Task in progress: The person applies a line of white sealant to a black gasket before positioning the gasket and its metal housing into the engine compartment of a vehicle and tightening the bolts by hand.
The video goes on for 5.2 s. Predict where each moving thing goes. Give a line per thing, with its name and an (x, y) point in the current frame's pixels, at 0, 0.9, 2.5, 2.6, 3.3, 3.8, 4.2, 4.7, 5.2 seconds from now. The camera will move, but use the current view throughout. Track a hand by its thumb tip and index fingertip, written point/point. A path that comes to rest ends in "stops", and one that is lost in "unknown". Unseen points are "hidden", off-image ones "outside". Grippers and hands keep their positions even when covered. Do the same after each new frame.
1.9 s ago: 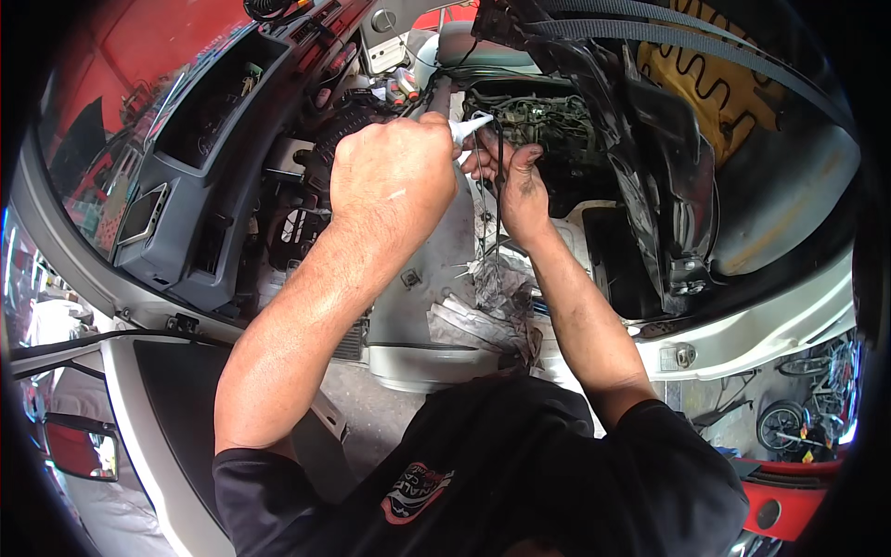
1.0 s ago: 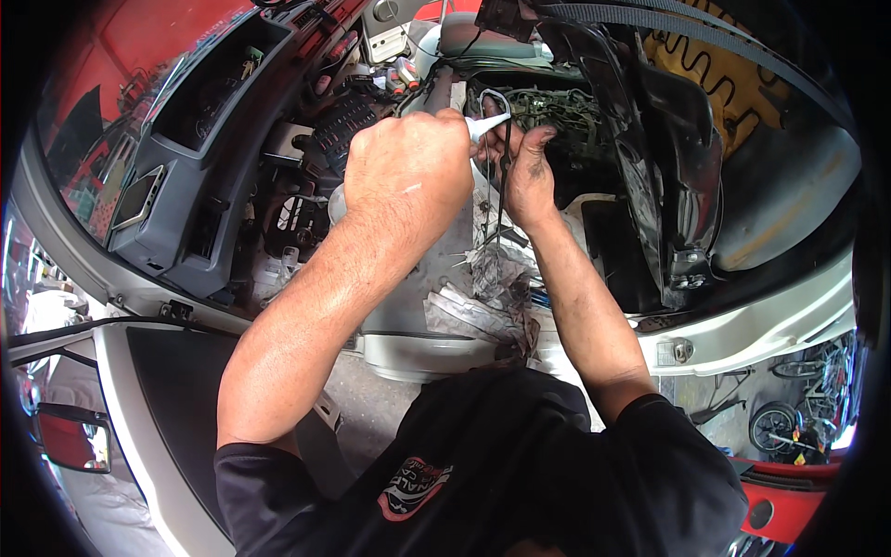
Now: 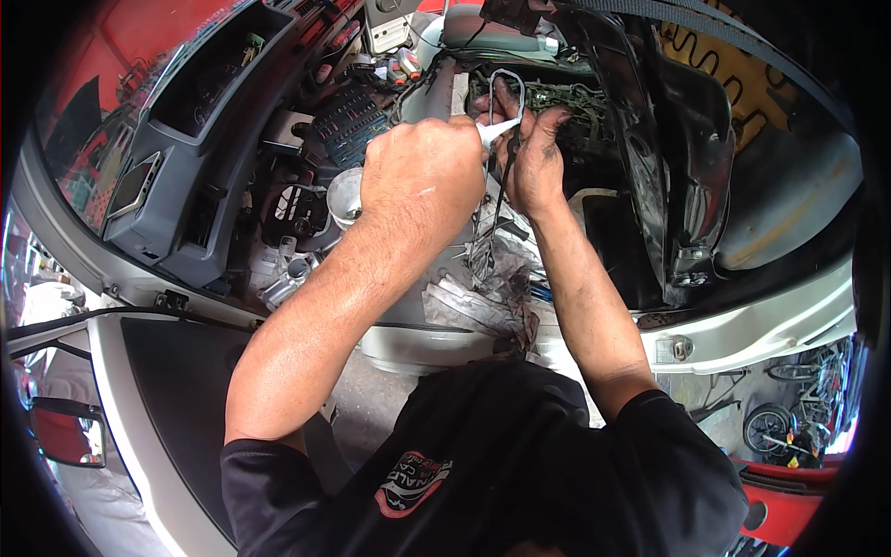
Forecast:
silver sealant tube with white nozzle: (484, 135) (482, 151) (481, 178) (481, 179) (477, 191) (477, 203) (476, 211) (411, 207) (420, 202)
black gasket: (503, 184) (504, 174) (507, 173) (507, 174) (508, 171) (510, 170) (513, 168) (532, 172) (497, 175)
left hand: (464, 154)/(449, 150) (451, 173)/(447, 169) (474, 198)/(453, 192) (474, 199)/(453, 193) (471, 211)/(449, 205) (469, 221)/(449, 217) (469, 227)/(450, 224) (431, 225)/(416, 217) (436, 203)/(463, 195)
right hand: (566, 108)/(488, 87) (569, 98)/(491, 79) (582, 83)/(500, 59) (581, 82)/(500, 59) (582, 78)/(503, 53) (584, 74)/(506, 49) (589, 72)/(515, 46) (600, 80)/(530, 59) (563, 89)/(487, 66)

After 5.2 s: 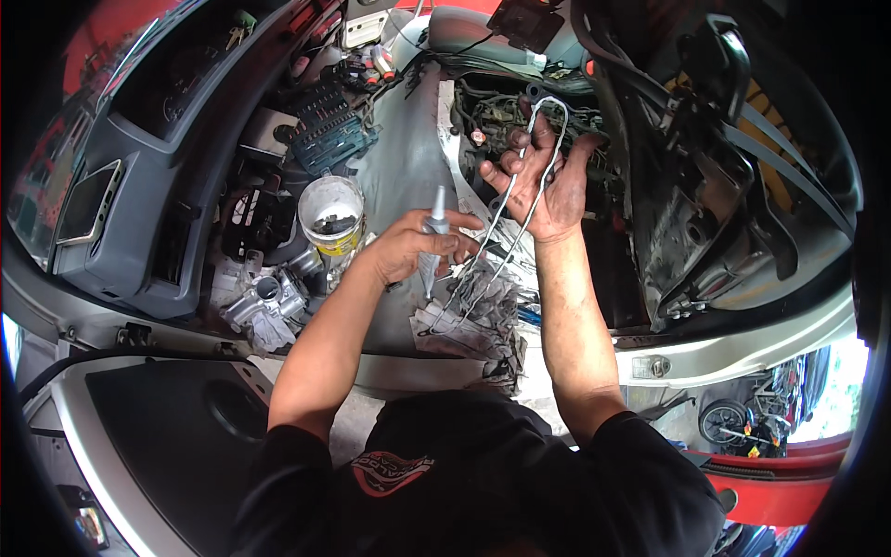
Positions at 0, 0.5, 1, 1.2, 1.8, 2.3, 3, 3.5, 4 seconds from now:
silver sealant tube with white nozzle: (434, 237) (449, 248) (434, 247) (441, 263) (419, 274) (485, 185) (515, 172) (521, 168) (410, 268)
black gasket: (526, 219) (496, 217) (464, 212) (476, 221) (509, 245) (545, 259) (541, 197) (561, 178) (528, 266)
left hand: (459, 243)/(477, 229) (467, 286)/(493, 241) (458, 272)/(428, 213) (462, 283)/(418, 228) (451, 290)/(432, 254) (496, 185)/(494, 158) (513, 178)/(503, 159) (514, 174)/(504, 154) (414, 277)/(397, 270)
right hand: (599, 137)/(539, 106) (568, 119)/(492, 90) (481, 202)/(466, 181) (469, 218)/(459, 192) (531, 240)/(486, 195) (553, 280)/(504, 217) (538, 233)/(554, 181) (571, 181)/(574, 176) (568, 172)/(573, 177)

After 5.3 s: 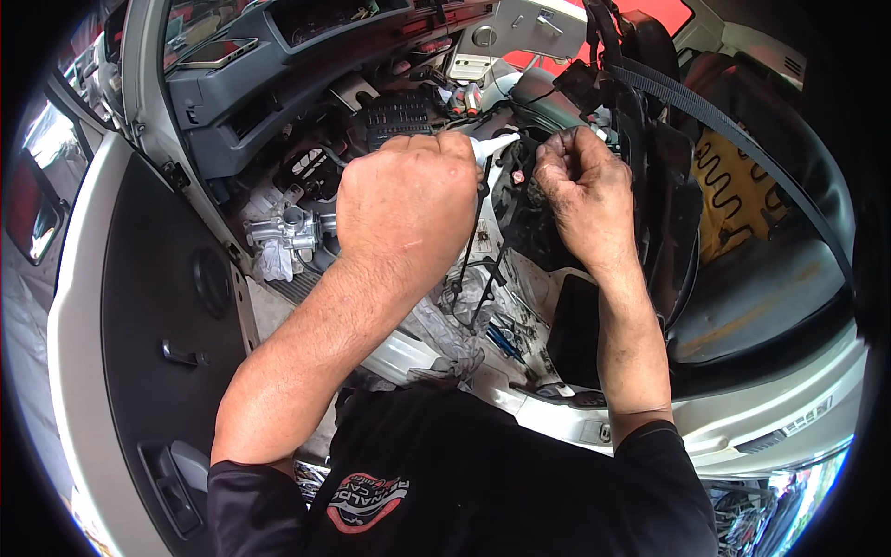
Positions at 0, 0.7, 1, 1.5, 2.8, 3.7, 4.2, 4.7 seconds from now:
silver sealant tube with white nozzle: (479, 150) (477, 144) (471, 143) (465, 145) (457, 161) (463, 171) (464, 179) (464, 187)
left hand: (447, 173)/(438, 167) (455, 162)/(435, 163) (445, 161)/(430, 161) (454, 165)/(429, 159) (456, 175)/(427, 181) (457, 186)/(431, 193) unknown

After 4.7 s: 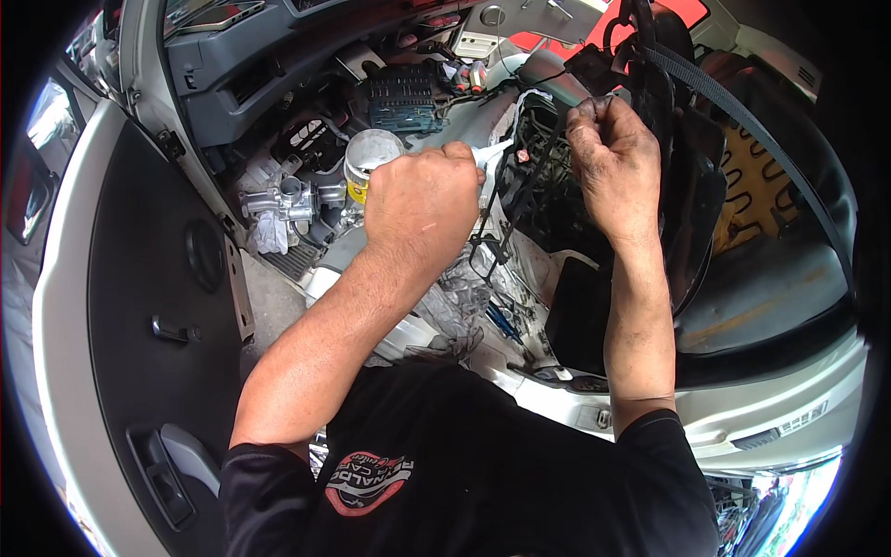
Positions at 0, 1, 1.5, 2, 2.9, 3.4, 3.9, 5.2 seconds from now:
silver sealant tube with white nozzle: (479, 159) (473, 168) (470, 173) (470, 179) (469, 188) (468, 193) (468, 199) hidden
left hand: (473, 175)/(448, 174) (469, 185)/(444, 184) (467, 191)/(442, 189) (470, 191)/(445, 194) (469, 206)/(445, 204) (466, 206)/(443, 209) (467, 212)/(444, 216) unknown

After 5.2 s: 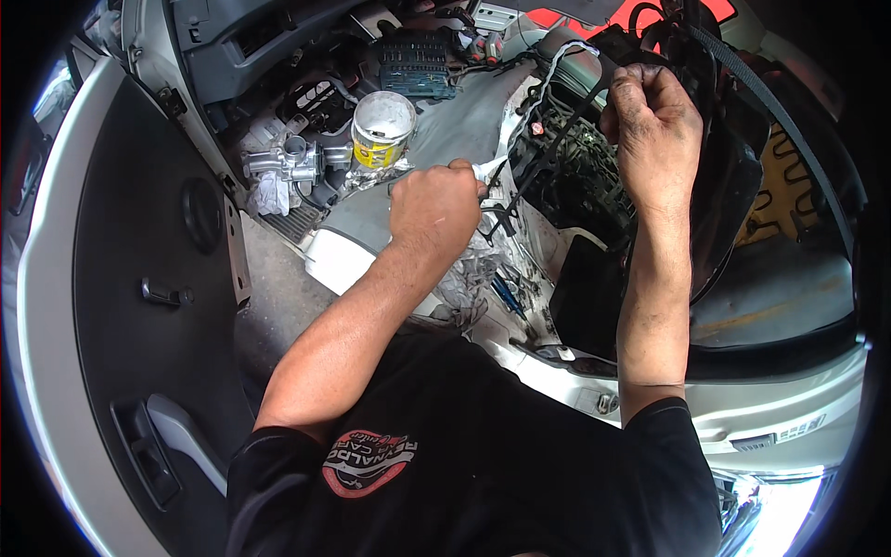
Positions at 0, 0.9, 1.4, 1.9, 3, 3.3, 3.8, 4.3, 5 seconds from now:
silver sealant tube with white nozzle: hidden (472, 175) (472, 178) (469, 181) (469, 186) (465, 189) stops

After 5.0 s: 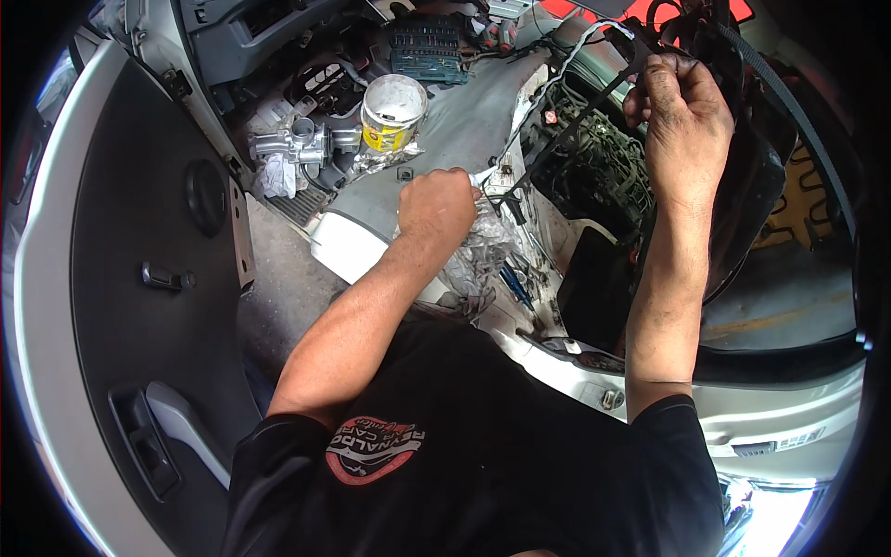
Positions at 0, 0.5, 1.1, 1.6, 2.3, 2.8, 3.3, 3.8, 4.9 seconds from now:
silver sealant tube with white nozzle: (475, 180) (471, 179) (469, 183) (467, 187) (463, 189) (460, 193) (462, 199) (462, 204) (467, 211)
left hand: (473, 194)/(454, 194) (471, 194)/(452, 193) (468, 196)/(450, 198) (464, 198)/(447, 199) (462, 200)/(445, 202) (458, 206)/(445, 206) (457, 212)/(444, 212) (458, 217)/(445, 216) (466, 226)/(448, 225)

